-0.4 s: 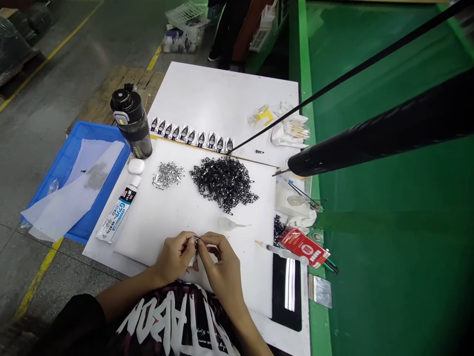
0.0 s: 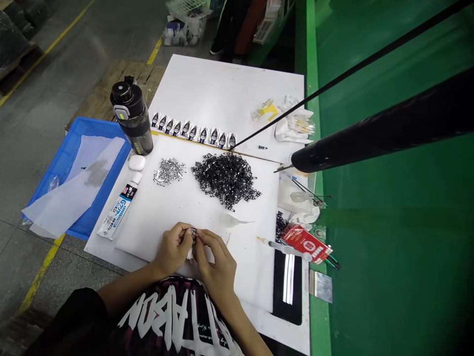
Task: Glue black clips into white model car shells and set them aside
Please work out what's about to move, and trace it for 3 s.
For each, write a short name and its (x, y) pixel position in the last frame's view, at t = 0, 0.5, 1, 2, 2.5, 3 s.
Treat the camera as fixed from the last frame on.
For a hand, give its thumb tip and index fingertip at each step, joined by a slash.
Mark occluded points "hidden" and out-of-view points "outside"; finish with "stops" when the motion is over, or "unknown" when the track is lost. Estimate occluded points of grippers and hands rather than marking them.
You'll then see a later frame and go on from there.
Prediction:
white model car shell: (192, 244) (194, 238) (193, 232) stops
small black clip: (193, 233) (196, 230) (194, 226) stops
small white glue bottle: (228, 220) (232, 225) (237, 262) (231, 257) (229, 262) (235, 208)
left hand: (195, 229)/(195, 236) (202, 233)/(199, 225) (210, 240)/(195, 216) (209, 236)/(196, 217) (209, 236)/(196, 217) (203, 231)/(195, 218)
right hand: (200, 241)/(193, 237) (233, 223)/(226, 212) (223, 244)/(231, 268) (221, 240)/(219, 259) (217, 242)/(220, 268) (235, 211)/(236, 201)

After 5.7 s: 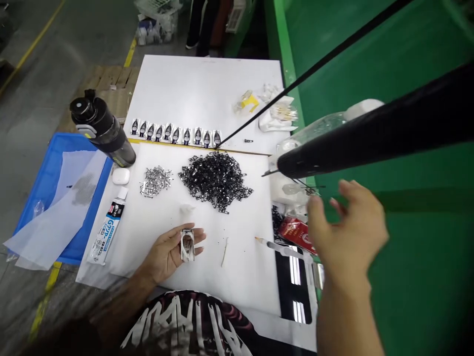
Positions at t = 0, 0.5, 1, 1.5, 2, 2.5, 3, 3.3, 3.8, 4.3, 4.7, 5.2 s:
white model car shell: (187, 244) (197, 250) (197, 250) (196, 249) (198, 246) (197, 246) (201, 251) (198, 249) (197, 246) stops
small black clip: (187, 235) (198, 241) (198, 241) (197, 241) (199, 238) stops
thin syringe with orange needle: (283, 249) (283, 249) (283, 249) (283, 249) (283, 249) (283, 249) (286, 252) (315, 261) (240, 243) (234, 240) (234, 239) (242, 254)
left hand: (184, 231)/(192, 226) (192, 235)/(205, 232) (193, 235)/(204, 231) (193, 234)/(204, 230) (195, 232)/(204, 225) (196, 239)/(203, 223) (208, 261)/(209, 233) (212, 268)/(210, 232) (208, 273)/(204, 228) (209, 276)/(206, 223) (210, 276)/(205, 223) (207, 265)/(202, 226)

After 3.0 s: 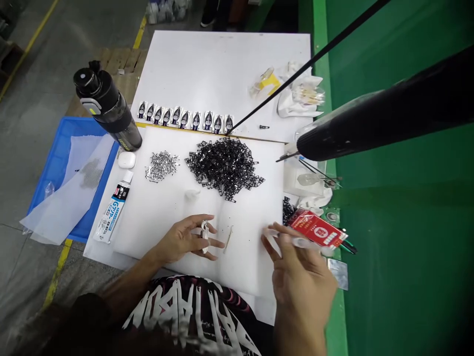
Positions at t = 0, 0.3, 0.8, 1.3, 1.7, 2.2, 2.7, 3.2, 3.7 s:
thin syringe with orange needle: (296, 240) (330, 247) (246, 227) (239, 224) (239, 223) (247, 238) (317, 258) (248, 230) (246, 228)
left hand: (212, 244)/(214, 218) (215, 252)/(216, 218) (211, 256)/(209, 214) (212, 259)/(211, 210) (212, 259)/(211, 209) (211, 248)/(207, 212) (212, 248)/(208, 213) (213, 252)/(213, 211) (213, 251)/(213, 210)
right hand: (283, 233)/(283, 233) (317, 234)/(304, 229) (276, 210)/(239, 227) (261, 208)/(230, 224) (261, 209)/(228, 224) (289, 231)/(241, 240) (321, 223)/(280, 239) (270, 214)/(240, 233) (265, 209)/(238, 230)

